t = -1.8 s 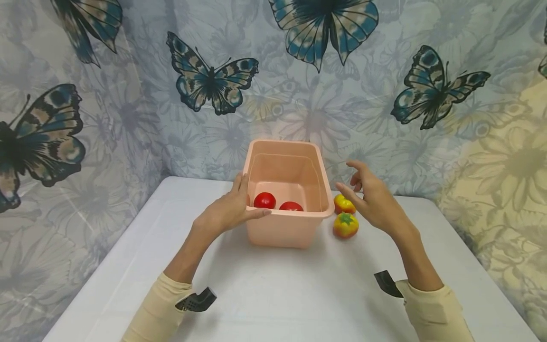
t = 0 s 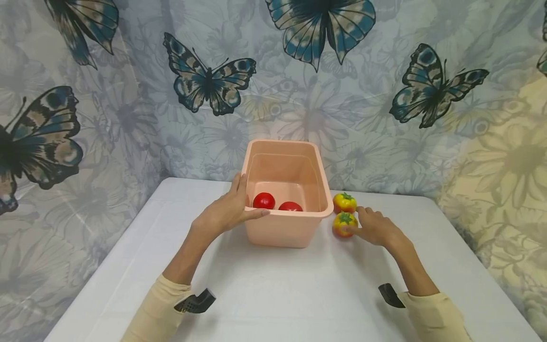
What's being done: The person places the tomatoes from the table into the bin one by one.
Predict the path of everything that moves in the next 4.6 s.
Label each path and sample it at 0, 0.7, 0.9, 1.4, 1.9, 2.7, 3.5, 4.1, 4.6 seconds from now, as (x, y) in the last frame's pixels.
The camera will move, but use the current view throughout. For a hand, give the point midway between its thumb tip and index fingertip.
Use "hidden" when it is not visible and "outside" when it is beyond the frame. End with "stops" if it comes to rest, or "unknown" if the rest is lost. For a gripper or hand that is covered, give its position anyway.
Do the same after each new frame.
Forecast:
yellow-orange tomato with green stem: (344, 225) (345, 227) (353, 224) (367, 204) (364, 194) (347, 187) (305, 174) (271, 204) (271, 204)
right hand: (359, 223) (356, 227) (362, 224) (374, 204) (372, 194) (350, 180) (313, 175) (331, 174) (351, 176)

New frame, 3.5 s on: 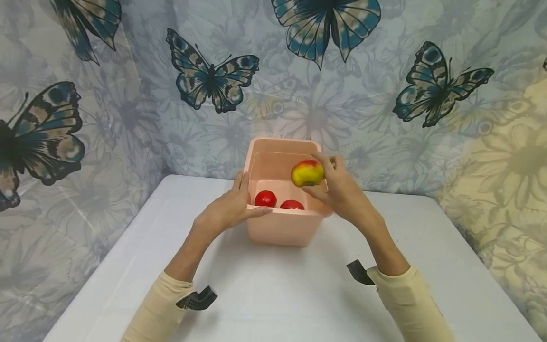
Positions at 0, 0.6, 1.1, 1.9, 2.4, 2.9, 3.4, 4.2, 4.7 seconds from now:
yellow-orange tomato with green stem: (308, 173) (273, 202) stops
yellow-orange tomato with green stem: (346, 203) (346, 203) (346, 203) (346, 203) (346, 202) (361, 194) (358, 178) (300, 199) (300, 199)
right hand: (316, 173) (334, 172) (354, 175) (363, 194) (356, 203) (368, 197) (363, 178) (318, 171) (324, 175)

